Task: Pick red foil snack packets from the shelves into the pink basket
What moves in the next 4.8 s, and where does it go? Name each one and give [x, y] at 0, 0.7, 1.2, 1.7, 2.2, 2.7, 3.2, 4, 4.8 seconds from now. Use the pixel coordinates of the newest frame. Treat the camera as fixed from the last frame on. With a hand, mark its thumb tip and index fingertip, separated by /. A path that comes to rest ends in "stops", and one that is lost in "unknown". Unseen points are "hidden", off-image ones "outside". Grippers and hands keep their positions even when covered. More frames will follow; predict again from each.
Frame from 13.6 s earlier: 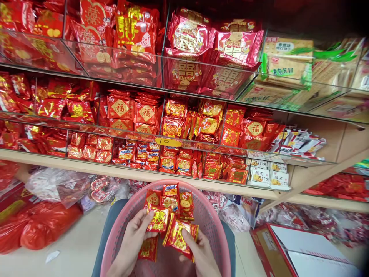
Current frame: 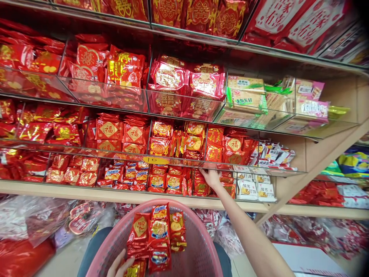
red and gold foil snack packet: hidden [205, 177] [173, 229] [151, 251] outside [116, 265] [130, 276] stops
right hand: [201, 168]/[202, 166] [211, 183]/[208, 173] [176, 234]/[172, 238] [150, 266]/[149, 251] outside outside/[150, 275] outside/[134, 270] unknown

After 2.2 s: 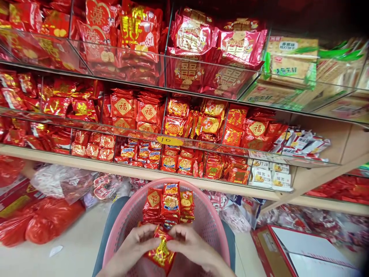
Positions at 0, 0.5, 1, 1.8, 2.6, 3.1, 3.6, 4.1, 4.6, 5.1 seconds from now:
red and gold foil snack packet: [161, 251] [135, 225] [146, 235] stops
left hand: [163, 238]/[167, 230] [133, 220]/[131, 212] [145, 227]/[142, 217] [140, 238]/[137, 223] [139, 243]/[135, 225] [136, 237]/[133, 219] [136, 232]/[132, 212] [128, 228]/[124, 208] [123, 232]/[124, 213] [128, 230]/[132, 211]
right hand: [166, 243]/[167, 243] [162, 242]/[163, 236] [152, 254]/[149, 230] unknown

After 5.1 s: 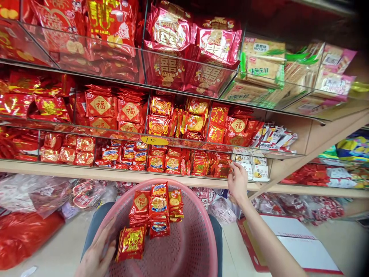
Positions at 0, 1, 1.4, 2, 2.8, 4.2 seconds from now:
left hand: [113, 240]/[117, 218] [117, 237]/[120, 216] [116, 239]/[119, 218] [115, 241]/[117, 221] [114, 242]/[116, 222] [127, 244]/[128, 229]
right hand: [232, 173]/[229, 164] [204, 172]/[202, 164] [206, 176]/[203, 170] [204, 171]/[198, 157] [203, 174]/[200, 168] [136, 255]/[138, 245]

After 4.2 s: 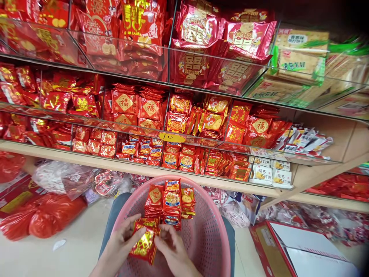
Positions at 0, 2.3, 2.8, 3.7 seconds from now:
red and gold foil snack packet: [144, 242] [149, 220] [148, 219] [150, 216]
left hand: [144, 230]/[145, 218] [143, 218]/[144, 215] [144, 217]/[149, 215] [149, 213]/[153, 213]
right hand: [154, 241]/[154, 233] [159, 225]/[151, 227] [156, 223]/[150, 224] [147, 223]/[143, 221]

